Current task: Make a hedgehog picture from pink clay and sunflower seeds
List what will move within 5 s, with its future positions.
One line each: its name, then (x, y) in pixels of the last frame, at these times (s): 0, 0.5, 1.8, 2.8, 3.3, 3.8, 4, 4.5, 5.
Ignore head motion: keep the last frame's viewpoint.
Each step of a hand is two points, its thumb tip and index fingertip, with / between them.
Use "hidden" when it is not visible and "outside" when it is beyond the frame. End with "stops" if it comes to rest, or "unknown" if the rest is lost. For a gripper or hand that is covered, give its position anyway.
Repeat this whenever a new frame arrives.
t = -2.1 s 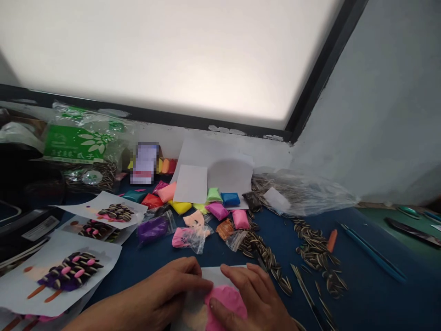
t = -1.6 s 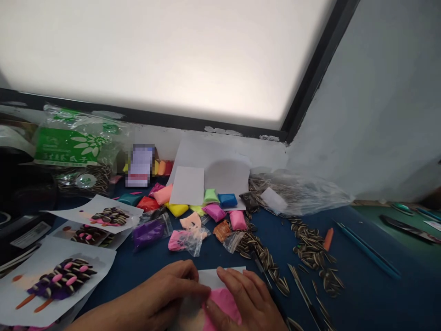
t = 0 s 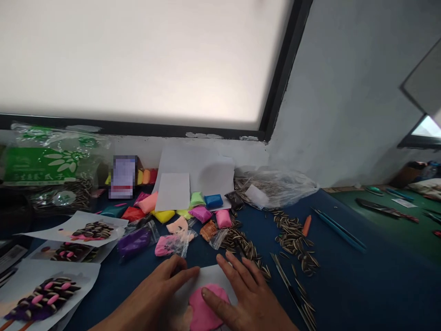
left hand: outside/(202, 272) outside/(202, 268) outside/(201, 270) outside/(202, 271) (173, 329)/(204, 269) (177, 330)/(204, 270) (177, 327)/(204, 271) (175, 330)/(203, 268) (184, 303)/(200, 266)
right hand: outside/(201, 283) (206, 320)/(198, 290) (202, 318)/(195, 294) (208, 314)/(196, 301) (207, 313)/(195, 288) (208, 326)/(204, 279) (217, 321)/(211, 276) outside/(201, 288) (220, 304)/(217, 269)

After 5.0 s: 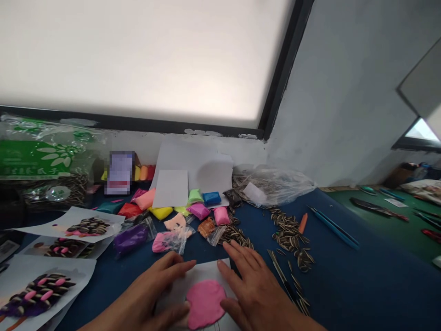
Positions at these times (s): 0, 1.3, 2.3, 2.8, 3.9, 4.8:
left hand: (181, 298)/(198, 261) (181, 308)/(196, 256) (198, 314)/(211, 265) (195, 301)/(209, 264) outside/(212, 264) outside/(208, 259)
right hand: (217, 299)/(214, 265) (220, 286)/(211, 280) (221, 298)/(212, 284) (221, 293)/(217, 288) (222, 314)/(202, 301) (210, 313)/(193, 297)

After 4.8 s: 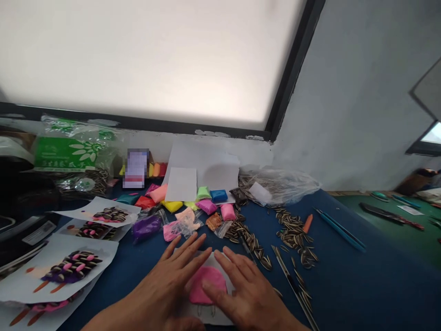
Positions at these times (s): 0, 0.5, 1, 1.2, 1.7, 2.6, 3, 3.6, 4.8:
white paper with hedgehog outline: (205, 290) (200, 296) (200, 302) stops
flattened pink clay piece: (206, 285) (205, 293) (208, 295) stops
clear bag of pink clay: (177, 230) (177, 230) (177, 230) (177, 230) (177, 230) (189, 226) (182, 229) (177, 227) (187, 245)
left hand: (203, 329)/(215, 250) (179, 325)/(190, 258) (179, 319)/(188, 257) (159, 329)/(182, 260) (168, 266)/(179, 251) (180, 233)/(196, 234) (184, 224)/(194, 213) (170, 219)/(173, 209) unknown
right hand: (217, 299)/(201, 282) (232, 266)/(219, 256) (227, 252)/(219, 257) (227, 251)/(220, 254) (221, 250)/(217, 259) (232, 239)/(218, 224) (211, 216)/(214, 222) (220, 217)/(209, 216) (211, 238)/(207, 241)

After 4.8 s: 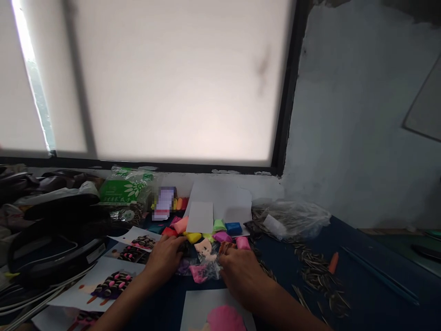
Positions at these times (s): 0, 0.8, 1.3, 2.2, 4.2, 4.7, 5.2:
clear bag of black clay: hidden (205, 255) (202, 245) (201, 249) stops
right hand: (226, 269)/(223, 273) (217, 272)/(215, 279) (222, 256)/(211, 252) (210, 246)/(214, 259) unknown

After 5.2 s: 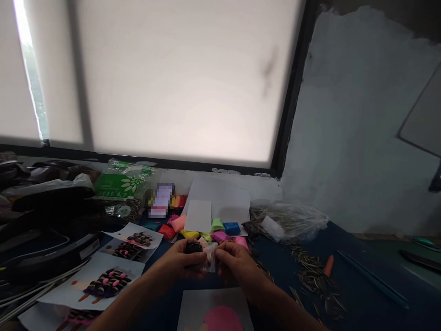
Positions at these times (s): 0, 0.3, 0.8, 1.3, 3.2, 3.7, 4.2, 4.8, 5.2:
white paper with hedgehog outline: (214, 313) (214, 313) (214, 313) (214, 313) (214, 313) (214, 313) (214, 313) outside outside
flattened pink clay piece: (223, 320) (223, 320) (223, 320) (223, 320) (223, 320) (223, 320) (223, 320) outside outside
clear bag of black clay: (201, 251) (200, 251) (199, 250) (199, 251) hidden (192, 248) (188, 252) stops
tiny black clay ball: hidden hidden hidden (211, 256) (208, 267) (209, 300) (211, 300) (211, 301) (209, 315)
right hand: (210, 248)/(216, 256) (213, 260)/(215, 258) (212, 261)/(214, 256) (211, 260)/(209, 254) (208, 270)/(206, 271) (210, 302)/(213, 310) (214, 301)/(211, 307) (211, 300)/(215, 312) (217, 319)/(206, 323)

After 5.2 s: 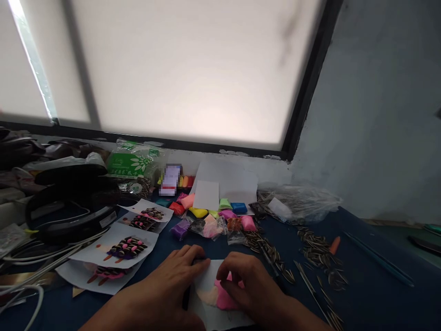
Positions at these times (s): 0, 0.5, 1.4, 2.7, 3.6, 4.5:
left hand: outside/(218, 267) (206, 330)/(211, 258) (205, 328)/(210, 258) (205, 326)/(211, 258) (205, 330)/(210, 255) (196, 225)/(201, 230)
right hand: (226, 283)/(216, 286) (223, 280)/(222, 285) (220, 287)/(216, 293) (229, 294)/(225, 296) (239, 267)/(232, 272) (240, 259)/(235, 269)

